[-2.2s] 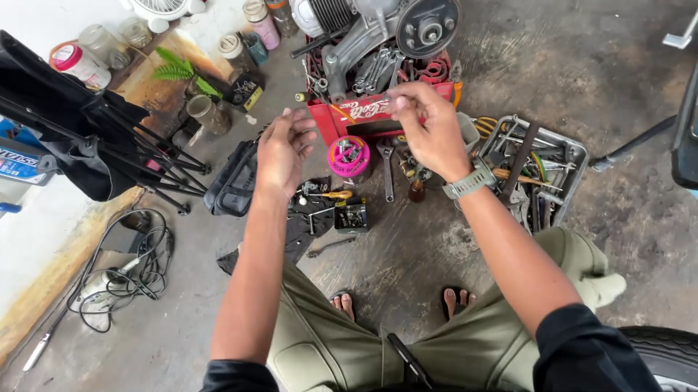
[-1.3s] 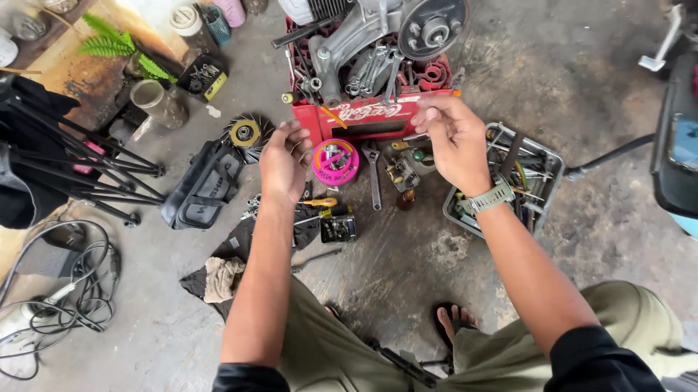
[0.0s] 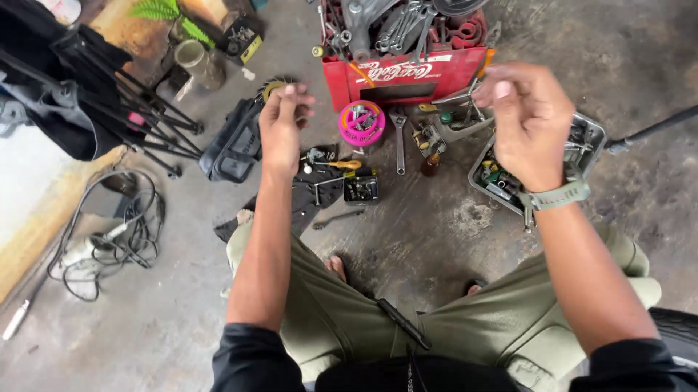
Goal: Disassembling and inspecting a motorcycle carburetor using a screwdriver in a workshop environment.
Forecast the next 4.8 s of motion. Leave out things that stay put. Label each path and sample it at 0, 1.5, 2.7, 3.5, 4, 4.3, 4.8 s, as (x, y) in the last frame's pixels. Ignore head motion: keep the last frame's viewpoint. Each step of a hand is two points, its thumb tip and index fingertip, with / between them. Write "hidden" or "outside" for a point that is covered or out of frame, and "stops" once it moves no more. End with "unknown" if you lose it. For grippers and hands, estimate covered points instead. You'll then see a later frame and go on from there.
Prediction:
grey metal carburetor body: (284, 166) (284, 166) (286, 151) (381, 131) (381, 145) (377, 147) (383, 135)
left hand: (290, 88)/(305, 93) (268, 84)/(277, 85) (291, 165)/(279, 149) (378, 164)/(374, 109) (385, 174)/(375, 122) (382, 170)/(370, 126) (391, 159)/(361, 111)
right hand: (501, 85)/(491, 74) (431, 116)/(420, 108) (400, 87)/(392, 83) (427, 93)/(416, 126) (420, 115)/(406, 125) (413, 107)/(405, 140) (427, 101)/(420, 135)

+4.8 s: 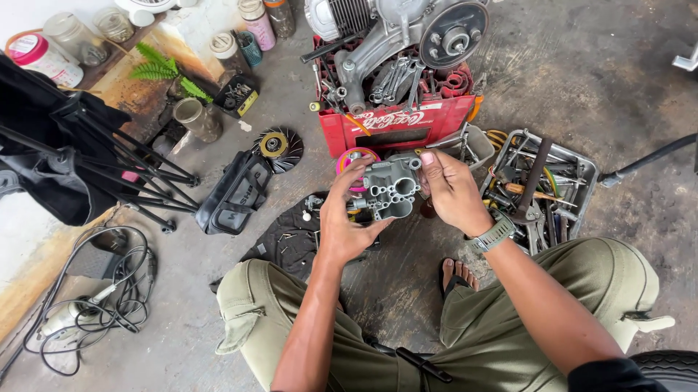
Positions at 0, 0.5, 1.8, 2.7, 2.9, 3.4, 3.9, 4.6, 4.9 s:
grey metal carburetor body: (389, 188) (389, 192) (374, 192) (361, 181) (361, 184) (358, 191) stops
left hand: (398, 211)/(366, 166) (396, 219)/(356, 168) (387, 226)/(347, 164) (331, 188)/(355, 160) (332, 191)/(372, 174) (330, 187)/(350, 177) (329, 183)/(346, 173) (329, 185)/(341, 169) (327, 186)/(341, 170)
right hand: (429, 152)/(424, 184) (433, 157)/(427, 181) (420, 174)/(418, 184) (399, 185)/(396, 216) (394, 185)/(395, 221) (388, 202)/(396, 211) (385, 198)/(396, 210) (384, 198)/(394, 205) (382, 201)/(393, 203)

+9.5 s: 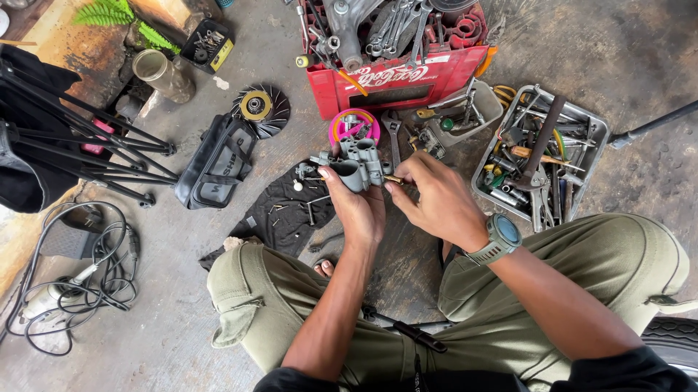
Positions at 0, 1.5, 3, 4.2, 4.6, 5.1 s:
grey metal carburetor body: (356, 164) (355, 165) (211, 195) (342, 170) (355, 166) (352, 170)
small dark wire brush: (327, 241) (327, 241) (318, 245) (430, 195) (396, 194) (417, 210)
small brass screw: (393, 179) (392, 180) (258, 201) (388, 189) stops
left hand: (320, 170)/(336, 144) (319, 169)/(338, 142) (171, 206)/(194, 173) (313, 168)/(329, 145) (325, 171)/(332, 161) (329, 172)/(325, 170)
right hand: (390, 187)/(400, 179) (393, 185)/(399, 184) (319, 240)/(321, 238) (446, 213)/(449, 197) (409, 211)/(408, 212) (429, 230)/(430, 228)

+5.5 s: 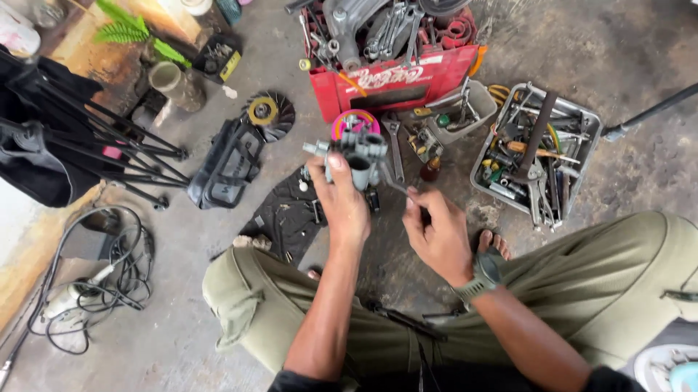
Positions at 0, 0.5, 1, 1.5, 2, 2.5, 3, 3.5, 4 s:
grey metal carburetor body: (357, 158) (347, 157) (341, 156) (339, 158) (350, 166) (351, 168) (361, 167) (368, 165) (367, 165)
small dark wire brush: (398, 186) (393, 183) (400, 194) (386, 198) (443, 180) (438, 182) (400, 186) (406, 185) (414, 195)
small brass screw: (384, 171) (381, 168) (379, 165) (381, 170) (390, 196) (390, 202) hidden hidden hidden
left hand: (334, 158)/(337, 156) (311, 158)/(327, 157) (306, 160)/(313, 148) (298, 164)/(330, 141) (298, 173)/(340, 142) (301, 172)/(346, 140) (332, 181)/(345, 161) (346, 178)/(352, 161) (349, 177)/(342, 138)
right hand: (413, 202)/(412, 203) (403, 201)/(402, 198) (407, 209)/(407, 216) (396, 215)/(395, 218) (452, 184)/(450, 165) (443, 188)/(444, 174) (414, 200)/(413, 199) (415, 193)/(412, 194) (424, 202)/(423, 201)

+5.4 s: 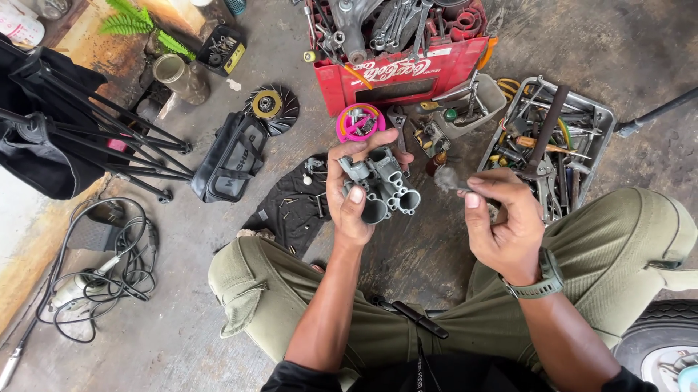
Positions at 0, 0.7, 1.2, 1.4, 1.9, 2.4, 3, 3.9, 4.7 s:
grey metal carburetor body: (378, 186) (386, 180) (390, 182) (392, 182) (394, 188) (395, 186) (382, 181) (399, 191) (400, 196)
small dark wire brush: (462, 187) (441, 187) (454, 176) (446, 176) (460, 179) (463, 187) (467, 189) (455, 195) (464, 203)
left hand: (359, 193)/(364, 147) (374, 174)/(373, 146) (377, 174)/(376, 153) (380, 175)/(375, 155) (383, 192)/(374, 150) (387, 192)/(374, 151) (378, 177)/(363, 148) (389, 195)/(400, 149) (398, 197)/(416, 152)
right hand: (476, 192)/(475, 187) (457, 191)/(461, 201) (466, 184)/(468, 189) (459, 183)/(459, 188) (471, 184)/(473, 180) (471, 190)/(474, 187) (474, 194)/(470, 181) (432, 204)/(426, 189) (440, 220)/(435, 204)

